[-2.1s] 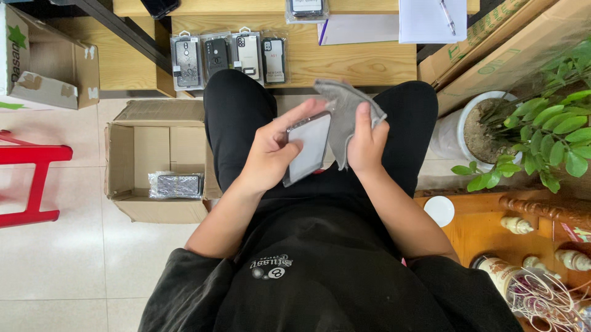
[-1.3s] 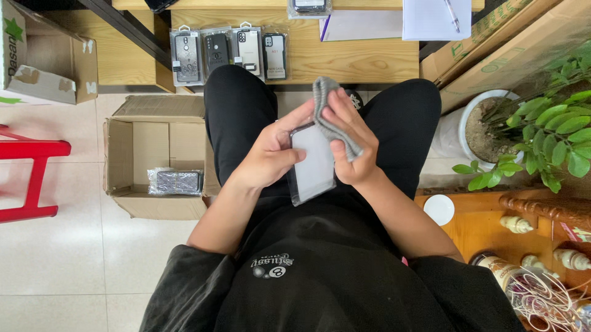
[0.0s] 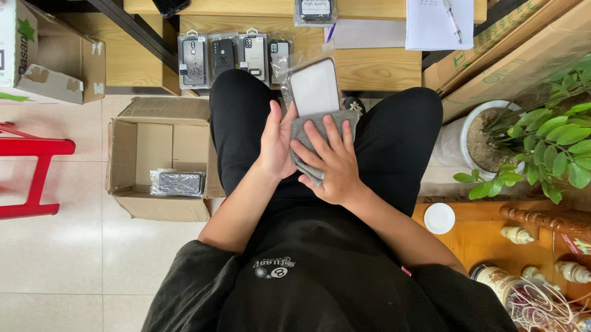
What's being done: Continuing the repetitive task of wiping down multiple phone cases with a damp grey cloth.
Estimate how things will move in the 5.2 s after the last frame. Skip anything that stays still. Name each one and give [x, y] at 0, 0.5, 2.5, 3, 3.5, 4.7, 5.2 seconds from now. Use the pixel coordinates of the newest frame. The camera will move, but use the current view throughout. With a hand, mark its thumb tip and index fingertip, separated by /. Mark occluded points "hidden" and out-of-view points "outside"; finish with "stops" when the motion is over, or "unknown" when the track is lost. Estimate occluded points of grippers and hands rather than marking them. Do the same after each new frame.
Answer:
grey cloth: [321, 136] [334, 117] [285, 38] [274, 47] [275, 58] [297, 83] [363, 63]
black-rimmed clear phone case in plastic sleeve: [316, 103] [325, 160] outside stops
green-rimmed A51 phone case in plastic sleeve: [280, 61] [280, 61] [280, 61] [280, 61] [280, 61] outside outside
left hand: [275, 112]/[314, 93] [305, 127]/[345, 126] unknown
right hand: [297, 183]/[291, 146] [313, 142]/[312, 101] [293, 3]/[296, 32] [282, 20]/[285, 47] [284, 31]/[286, 50] [293, 67]/[300, 69] [356, 42]/[353, 39]

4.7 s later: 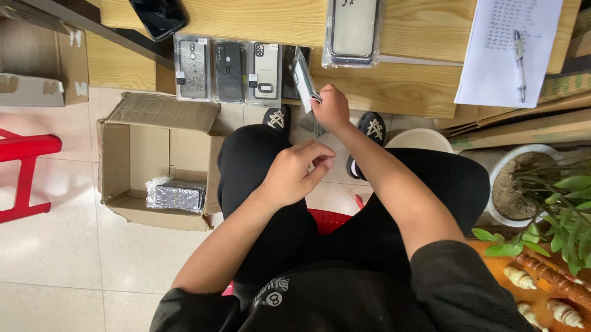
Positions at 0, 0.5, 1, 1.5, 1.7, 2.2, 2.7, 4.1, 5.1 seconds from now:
grey cloth: [314, 122] [409, 181] [480, 83] [441, 75] [491, 65] [437, 74] [341, 130] [346, 129] [415, 125]
left hand: [328, 164]/[332, 161] [329, 145]/[313, 106] [363, 71]/[367, 38] [345, 77]/[355, 54] [363, 94]/[372, 53] [362, 101]/[405, 81] [281, 62]/[325, 52] [280, 57]/[324, 44] [366, 89]/[359, 108]
right hand: [311, 103]/[319, 104] [404, 153]/[400, 146] [569, 65]/[516, 51] [500, 62]/[466, 56] [518, 76]/[490, 71] [378, 135]/[389, 75] [320, 184]/[307, 146] [330, 187]/[312, 146] [449, 123]/[437, 67]

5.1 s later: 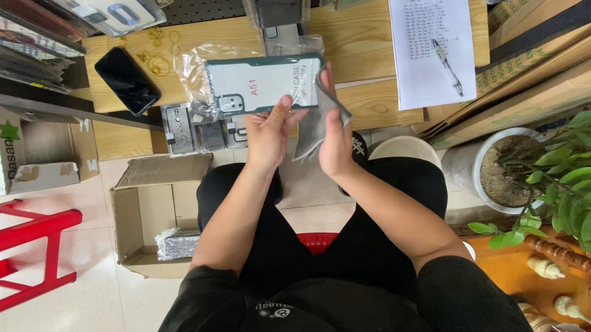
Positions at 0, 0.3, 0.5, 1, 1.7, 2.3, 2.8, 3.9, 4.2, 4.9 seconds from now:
grey cloth: [319, 122] [324, 120] [303, 129] [351, 81] [340, 98] [283, 134] [320, 99] [351, 88] [329, 108] [333, 91]
green-rimmed A51 phone case in plastic sleeve: [263, 86] [267, 89] [246, 83] [289, 97] [278, 94] [264, 86] [312, 120] [313, 108] [299, 104] [280, 93]
left hand: [287, 105]/[286, 120] [291, 109]/[291, 109] [271, 107]/[272, 103] [309, 120]/[308, 110] [303, 116]/[303, 103] [245, 112]/[276, 103] [300, 119]/[324, 121] [310, 146]/[316, 129] [307, 125]/[306, 110] [286, 118]/[282, 83]
right hand: [338, 114]/[325, 77] [336, 118]/[327, 77] [317, 136]/[306, 99] [371, 89]/[353, 50] [360, 102]/[343, 62] [268, 192]/[252, 152] [296, 139]/[292, 95] [376, 92]/[350, 53] [319, 110]/[321, 70] [354, 84]/[337, 65]

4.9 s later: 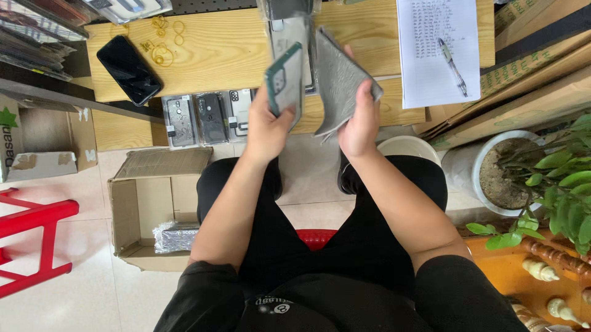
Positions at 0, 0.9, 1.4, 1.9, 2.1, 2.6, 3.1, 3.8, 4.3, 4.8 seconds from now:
grey cloth: [340, 83] [306, 127] [318, 96] [320, 84] [347, 82] [312, 92] [321, 99] [307, 101] [305, 101] [328, 89]
green-rimmed A51 phone case in plastic sleeve: [285, 85] [252, 83] [258, 83] [301, 113] [308, 121] [304, 131] [304, 122] [302, 144] [298, 145] [295, 127]
left hand: [290, 110]/[288, 74] [265, 100]/[253, 74] [267, 100]/[258, 66] [307, 121]/[307, 102] [314, 128]/[311, 92] [311, 122]/[314, 116] [314, 117]/[300, 142] [309, 129]/[314, 99] [305, 131]/[316, 105] [296, 129]/[294, 71]
right hand: [363, 76]/[345, 57] [299, 108]/[285, 119] [315, 129]/[310, 92] [322, 113]/[324, 69] [358, 86]/[346, 53] [305, 139]/[286, 106] [306, 123]/[291, 98] [292, 152]/[277, 112] [287, 153]/[271, 115] [339, 85]/[330, 67]

